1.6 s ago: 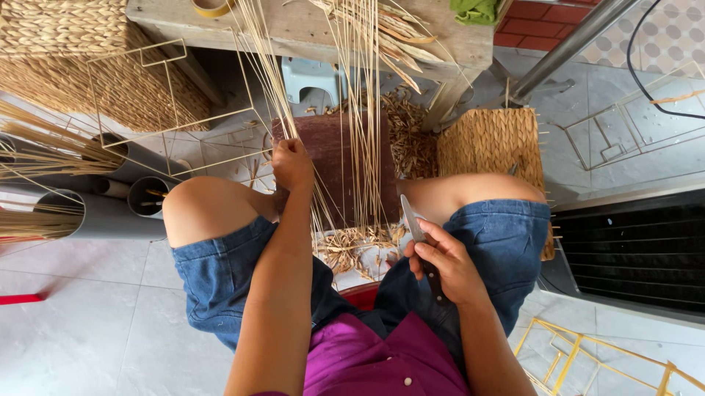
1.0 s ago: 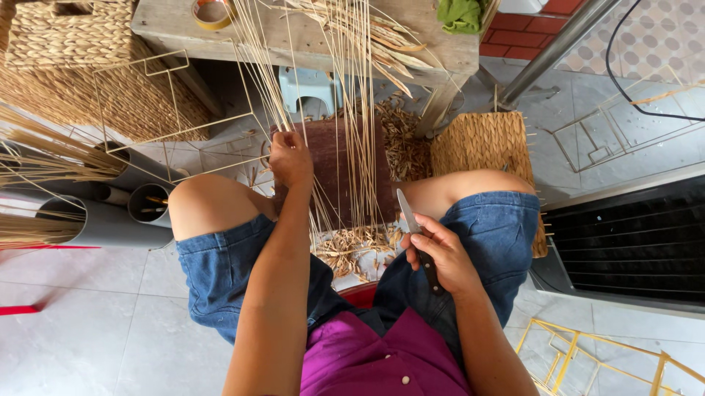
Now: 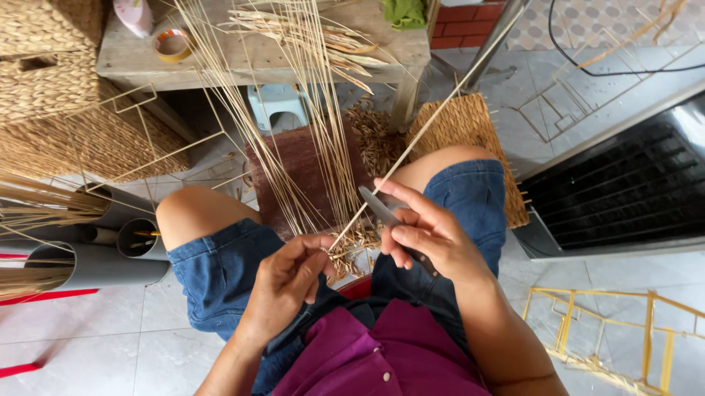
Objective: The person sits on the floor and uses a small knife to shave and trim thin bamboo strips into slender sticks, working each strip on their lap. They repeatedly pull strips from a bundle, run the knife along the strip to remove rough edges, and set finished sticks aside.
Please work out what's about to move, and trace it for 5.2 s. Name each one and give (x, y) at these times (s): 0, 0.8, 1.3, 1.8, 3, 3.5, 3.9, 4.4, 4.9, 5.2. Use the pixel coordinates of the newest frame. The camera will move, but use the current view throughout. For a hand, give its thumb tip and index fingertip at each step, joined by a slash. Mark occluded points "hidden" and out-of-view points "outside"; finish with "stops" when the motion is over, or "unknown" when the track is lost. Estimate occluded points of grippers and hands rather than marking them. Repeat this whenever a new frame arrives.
small black-handled knife: (397, 229) (405, 209) (414, 215) (500, 198) (597, 188) (631, 188) (687, 187) outside (565, 225) (388, 226)
thin bamboo strip: (386, 179) (414, 169) (425, 182) (378, 224) (342, 262) (308, 242) (275, 230) (310, 219) (337, 224) (349, 237)
left hand: (320, 258)/(332, 245) (358, 231)/(367, 222) (357, 245)/(363, 234) (340, 254)/(346, 241) (274, 288)/(280, 276) (224, 285)/(227, 272) (217, 283)/(219, 269) (257, 268)/(260, 258) (289, 265)/(293, 254) (311, 267)/(315, 256)
right hand: (399, 233)/(384, 187) (409, 226)/(437, 171) (411, 228)/(416, 187) (497, 192)/(518, 153) (603, 171)/(648, 143) (638, 174)/(689, 152) (677, 190)/outside outside (571, 204)/(572, 178) (389, 235)/(377, 207)

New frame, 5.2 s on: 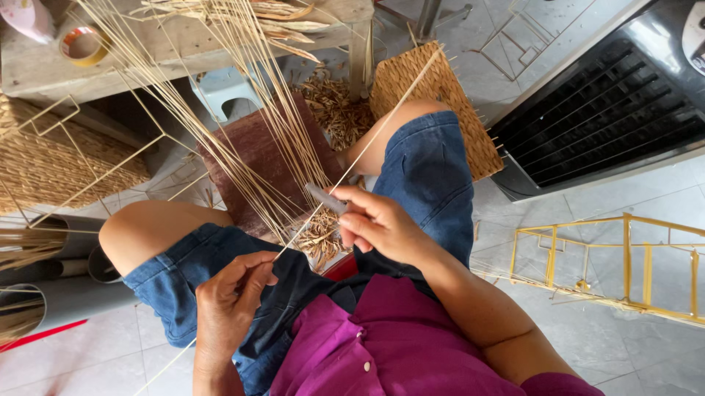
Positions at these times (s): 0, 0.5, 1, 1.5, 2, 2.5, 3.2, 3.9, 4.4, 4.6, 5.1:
small black-handled knife: (342, 208) (435, 160) (431, 173) (358, 218) (468, 154) (335, 250) (461, 165) (351, 254) (337, 251) (354, 226) (356, 255)
thin bamboo strip: (303, 228) (300, 238) (272, 227) (296, 238) (245, 269) (290, 256) (203, 300) (201, 279) (174, 209) (208, 258) (203, 252)
left hand: (267, 267)/(270, 255) (256, 279)/(259, 266) (247, 265)/(249, 256) (270, 268)/(269, 262) (220, 295)/(223, 285) (273, 275)/(272, 264) (199, 304)/(200, 298) (235, 346)/(214, 337) (272, 257)/(288, 239) (184, 248)/(201, 228) (205, 259)/(211, 241)
right hand: (344, 218)/(326, 191) (429, 153)/(423, 122) (427, 152)/(412, 131) (349, 210)/(333, 195) (469, 132)/(466, 110) (325, 249)/(307, 225) (456, 143)/(451, 125) (340, 266)/(345, 256) (328, 264)/(330, 253) (352, 233)/(339, 223) (345, 247)/(327, 217)

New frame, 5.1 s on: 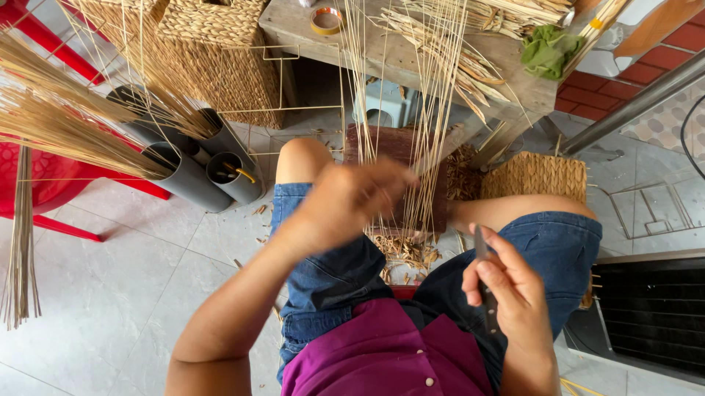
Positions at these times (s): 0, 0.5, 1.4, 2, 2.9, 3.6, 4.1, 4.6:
small black-handled knife: (485, 277) (472, 266) (580, 260) (467, 281) (605, 270) (460, 270) (502, 262) hidden
thin bamboo strip: (397, 185) (455, 239) (408, 248) (462, 212) (361, 240) (441, 245) (424, 246) (327, 240)
left hand: (394, 191)/(409, 181) (404, 254)/(407, 254) (363, 259)/(366, 262) (398, 253)/(402, 251) (338, 255)/(345, 255) (403, 263)/(406, 260) (383, 259)/(387, 258) (326, 243)/(331, 242)
right hand: (482, 264)/(476, 230) (466, 253)/(456, 235) (587, 242)/(588, 223) (462, 273)/(453, 238) (616, 245)/(624, 222) (449, 257)/(438, 239) (501, 243)/(493, 226) unknown

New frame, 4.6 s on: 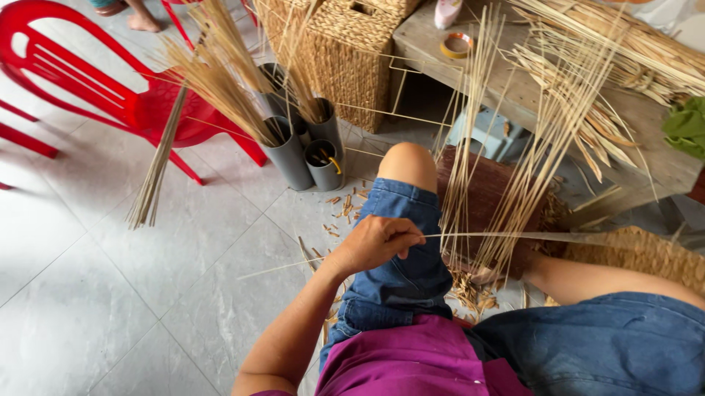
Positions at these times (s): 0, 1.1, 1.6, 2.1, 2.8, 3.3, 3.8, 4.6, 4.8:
small black-handled knife: hidden hidden (571, 323) (622, 319) outside (615, 319) outside (615, 283) (610, 275)
thin bamboo strip: (419, 236) (451, 262) (499, 277) (558, 283) (498, 248) (559, 285) (466, 150) hidden hidden
left hand: (418, 239)/(421, 240) (446, 266)/(450, 265) (488, 279)/(492, 277) (484, 281)/(489, 283) (455, 261)/(461, 264) (493, 284)/(498, 290) (472, 125)/(484, 129) (564, 124)/(553, 114) (537, 114)/(530, 95)

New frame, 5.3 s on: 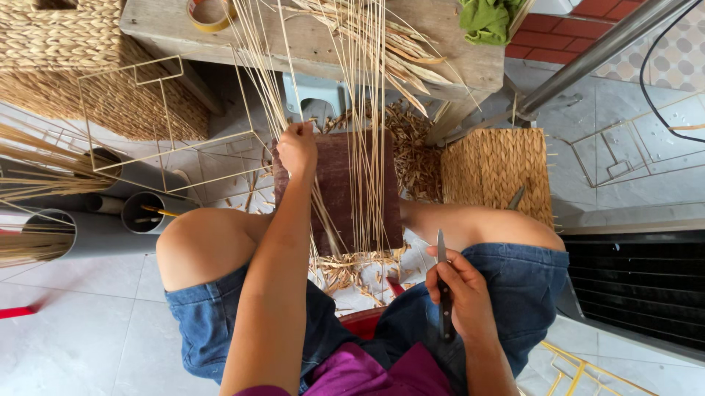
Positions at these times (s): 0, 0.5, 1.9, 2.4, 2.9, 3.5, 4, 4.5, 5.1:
small black-handled knife: (444, 283) (449, 303) outside (388, 394) (545, 381) outside (512, 379) (408, 379) (389, 376)
thin bamboo strip: (303, 123) (334, 178) (325, 389) (392, 389) outside (400, 395) outside (392, 366) (421, 353)
left hand: (310, 117)/(308, 122) (327, 100)/(336, 92) outside outside outside outside outside outside/(358, 391) outside/(352, 392)
right hand: (441, 265)/(429, 252) (449, 282)/(436, 264) outside/(491, 357) outside/(385, 370) (558, 365)/(554, 332) outside/(372, 375) (517, 363)/(504, 333) (418, 393)/(405, 349) (398, 381)/(384, 353)

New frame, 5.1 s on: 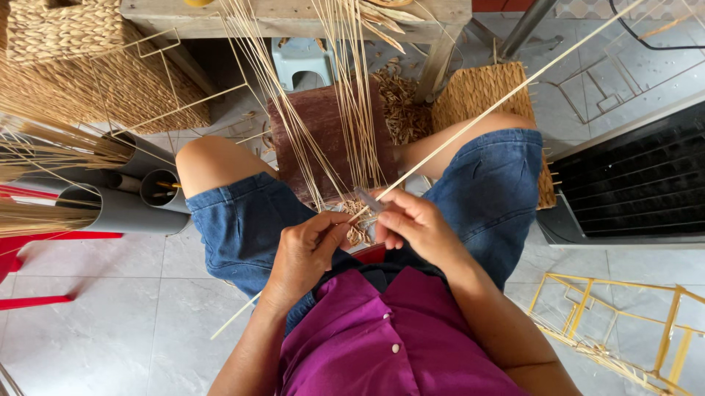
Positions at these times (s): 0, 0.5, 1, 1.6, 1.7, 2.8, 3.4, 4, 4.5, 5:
small black-handled knife: (380, 211) (471, 184) (453, 193) (400, 225) (414, 221) (446, 202) (404, 215) (453, 197) (388, 265) (413, 232)
thin bamboo strip: (402, 178) (384, 186) (422, 194) (390, 186) (400, 178) (319, 204) (253, 167) (355, 225) (344, 225) (339, 232)
left hand: (343, 229)/(349, 222) (336, 235)/(347, 231) (341, 247)/(349, 236) (342, 236)/(345, 225) (340, 237)/(345, 227) (310, 219)/(321, 211) (239, 170)/(239, 158) (338, 257)/(336, 238) (359, 220)/(364, 192) (361, 225)/(360, 199)
right hand: (388, 212)/(375, 195) (464, 166)/(454, 141) (449, 174)/(437, 177) (389, 211)/(369, 191) (401, 202)/(382, 184) (436, 187)/(418, 172) (386, 228)/(381, 218) (423, 204)/(423, 197) (391, 235)/(365, 246) (412, 231)/(395, 184)

